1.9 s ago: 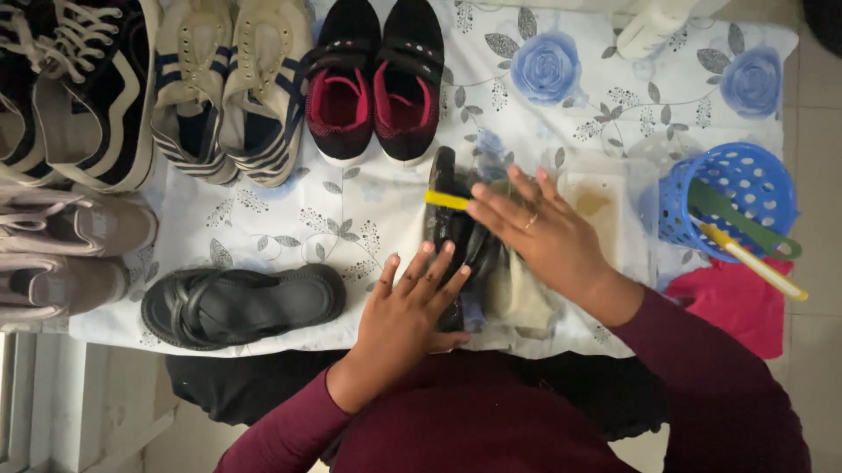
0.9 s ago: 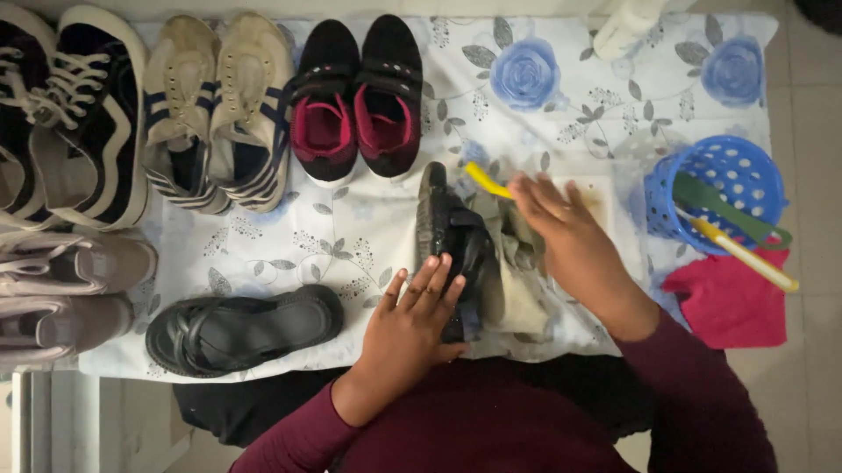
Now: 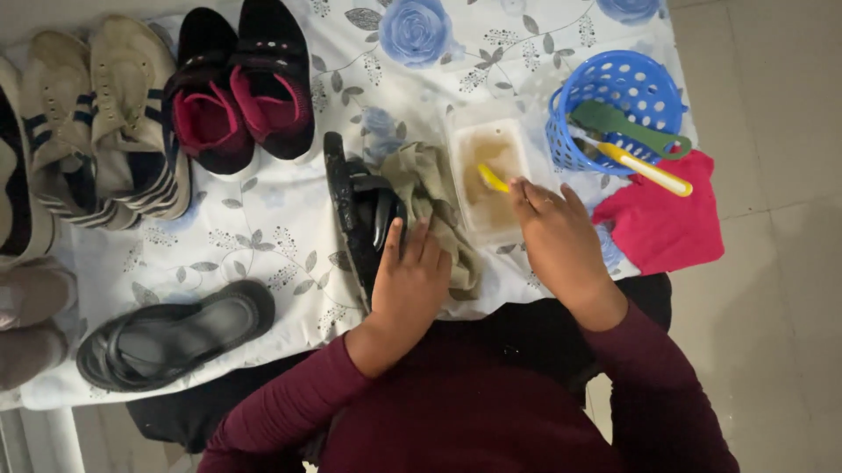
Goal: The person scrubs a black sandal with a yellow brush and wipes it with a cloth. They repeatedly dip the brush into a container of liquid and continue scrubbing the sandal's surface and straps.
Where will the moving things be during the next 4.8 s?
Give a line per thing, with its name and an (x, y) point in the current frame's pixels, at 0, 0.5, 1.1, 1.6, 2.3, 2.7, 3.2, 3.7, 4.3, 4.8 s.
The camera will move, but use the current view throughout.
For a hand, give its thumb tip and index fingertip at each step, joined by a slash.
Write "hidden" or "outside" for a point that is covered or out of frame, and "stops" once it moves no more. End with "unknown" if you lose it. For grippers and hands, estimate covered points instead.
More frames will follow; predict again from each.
black cross-strap sandal: (360, 223) (340, 225) (342, 232) (341, 232) (344, 228) (338, 229) (338, 230) (345, 225) (345, 228) (337, 229)
beige cloth: (433, 214) (422, 239) (388, 230) (377, 215) (373, 213) (370, 218) stops
left hand: (443, 259)/(436, 256) (402, 255)/(400, 241) (399, 273)/(368, 242) (425, 318)/(358, 240) (426, 319)/(362, 244) (417, 319)/(351, 244) (414, 320)/(348, 246) (416, 318)/(342, 251) (413, 315)/(340, 248) (412, 320)/(333, 248)
right hand: (533, 223)/(512, 183) (455, 281)/(461, 255) (414, 210)/(414, 179) (318, 143)/(298, 138) (316, 164)/(319, 179) (311, 158)/(310, 157) (315, 168)/(305, 177) (326, 221)/(319, 240) (336, 203)/(328, 215) (320, 186)/(299, 175)

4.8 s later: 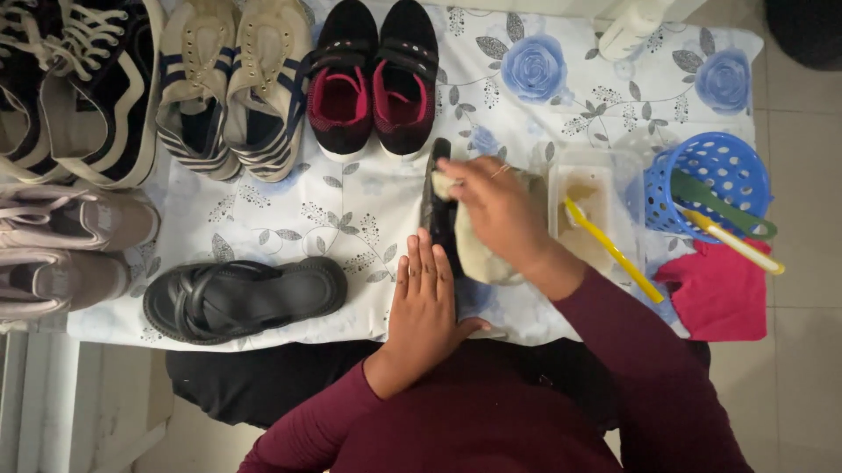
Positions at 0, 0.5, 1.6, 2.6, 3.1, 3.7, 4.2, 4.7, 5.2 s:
black cross-strap sandal: (441, 230) (444, 227) (446, 229) (452, 237) (460, 237) (454, 235) stops
beige cloth: (497, 230) (507, 222) (510, 227) (513, 237) (517, 236) (516, 249) (515, 255) (518, 255) (522, 238)
left hand: (489, 332)/(439, 247) (492, 340)/(433, 247) (495, 350)/(432, 251) (490, 357)/(408, 263) (461, 326)/(475, 233) (450, 275)/(459, 240) (451, 263)/(461, 237) (447, 262)/(459, 234) (427, 249)/(426, 219)
right hand: (457, 186)/(443, 172) (444, 243)/(429, 238) (453, 242)/(430, 243) (459, 296)/(442, 300) (463, 277)/(452, 277) (454, 324)/(443, 324) (453, 349)/(453, 349) (455, 349)/(451, 347) (450, 263)/(436, 259)

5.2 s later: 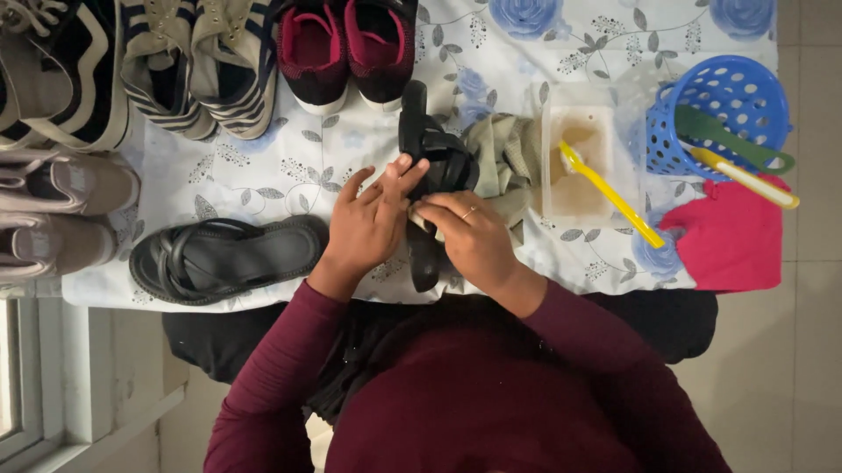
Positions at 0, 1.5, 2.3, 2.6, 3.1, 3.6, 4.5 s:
yellow toothbrush: (610, 193) (610, 193) (610, 193) (610, 193) (610, 193) (619, 190) (633, 212)
beige cloth: (501, 177) (499, 183) (505, 177) (504, 175) (512, 163) (519, 173) (507, 193)
left hand: (403, 196)/(396, 161) (411, 196)/(415, 157) (423, 196)/(430, 159) (422, 197)/(425, 158) (502, 264)/(474, 175) (569, 274)/(576, 208) (560, 282)/(564, 206)
right hand: (429, 210)/(414, 207) (434, 286)/(429, 283) (461, 267)/(446, 266) (449, 262)/(436, 259) (475, 242)/(484, 207) (605, 205)/(611, 178) (637, 233)/(630, 207)

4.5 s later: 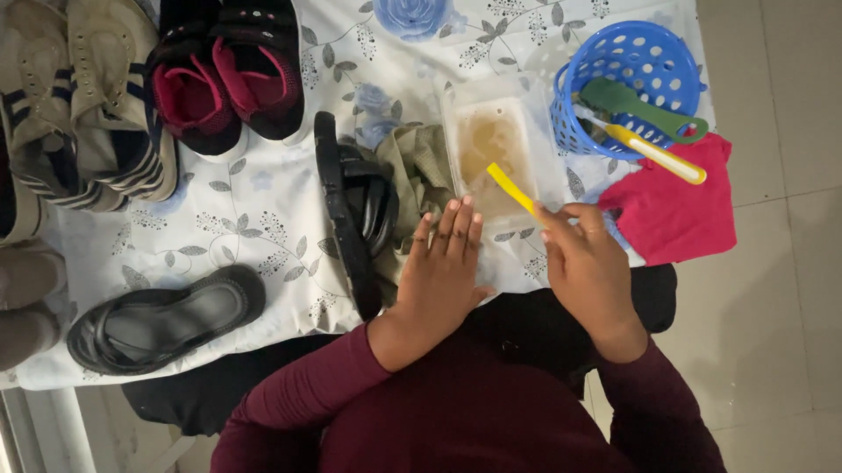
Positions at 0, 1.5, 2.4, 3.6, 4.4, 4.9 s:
yellow toothbrush: (541, 214) (363, 186) (327, 157) (328, 147) (327, 153) (331, 132)
left hand: (490, 292)/(478, 215) (408, 307)/(352, 232) stops
right hand: (549, 235)/(535, 209) (385, 197)/(368, 182) (360, 156)/(325, 156) (364, 149)/(324, 139) (365, 147)/(326, 148) (366, 134)/(329, 127)

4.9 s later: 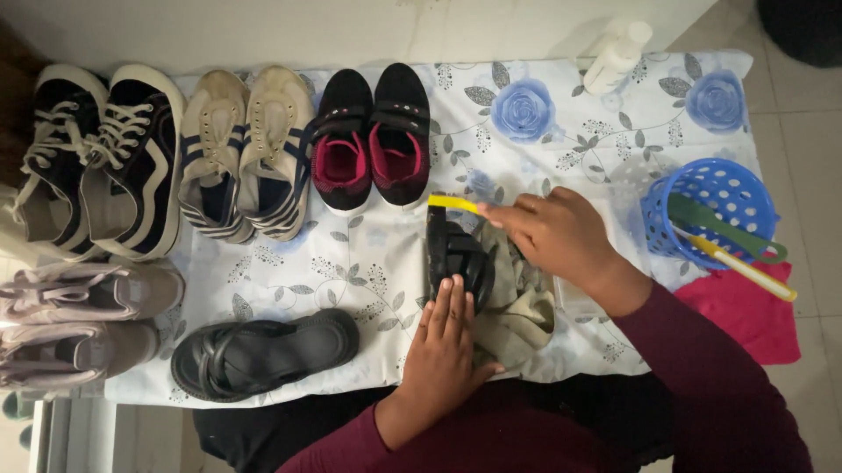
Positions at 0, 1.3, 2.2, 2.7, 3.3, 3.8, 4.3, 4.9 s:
yellow toothbrush: (492, 213) (472, 255) (472, 247) (472, 246) (479, 245) (474, 254) (472, 256) (467, 245)
right hand: (511, 216)/(482, 207) (506, 301)/(469, 252) (475, 295)/(475, 229) (481, 292)/(472, 229) (488, 267)/(473, 228) (470, 279)/(449, 227) (468, 276)/(448, 227) (493, 267)/(440, 220)

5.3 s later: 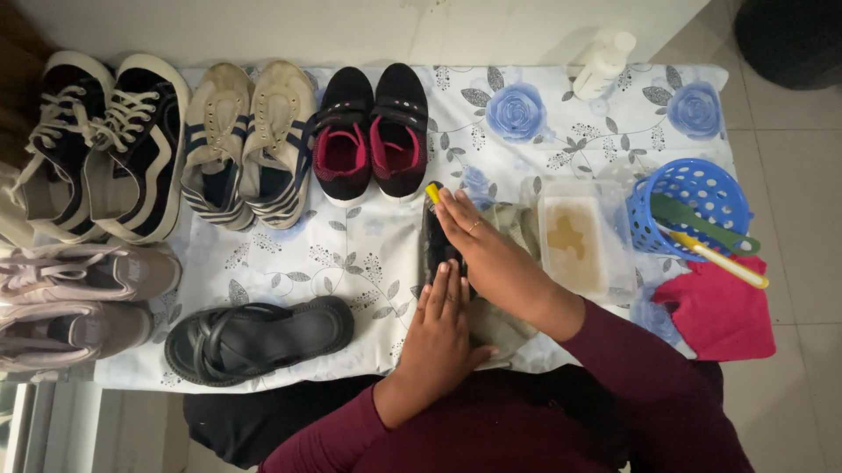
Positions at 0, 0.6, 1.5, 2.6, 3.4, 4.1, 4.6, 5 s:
yellow toothbrush: (462, 230) (463, 252) (462, 249) (476, 256) (467, 264) (466, 274) (476, 270) (474, 281)
left hand: (495, 351)/(462, 277) (494, 350)/(460, 277) (490, 352)/(463, 282) (492, 350)/(469, 278) (495, 349)/(468, 283) (492, 352)/(465, 289) (489, 342)/(476, 300) (483, 363)/(476, 318)
right hand: (472, 256)/(436, 207) (490, 275)/(436, 232) (483, 262)/(433, 231) (513, 270)/(446, 234) (493, 275)/(435, 249) (464, 283)/(438, 263) (475, 278)/(450, 261) (469, 290)/(447, 275)

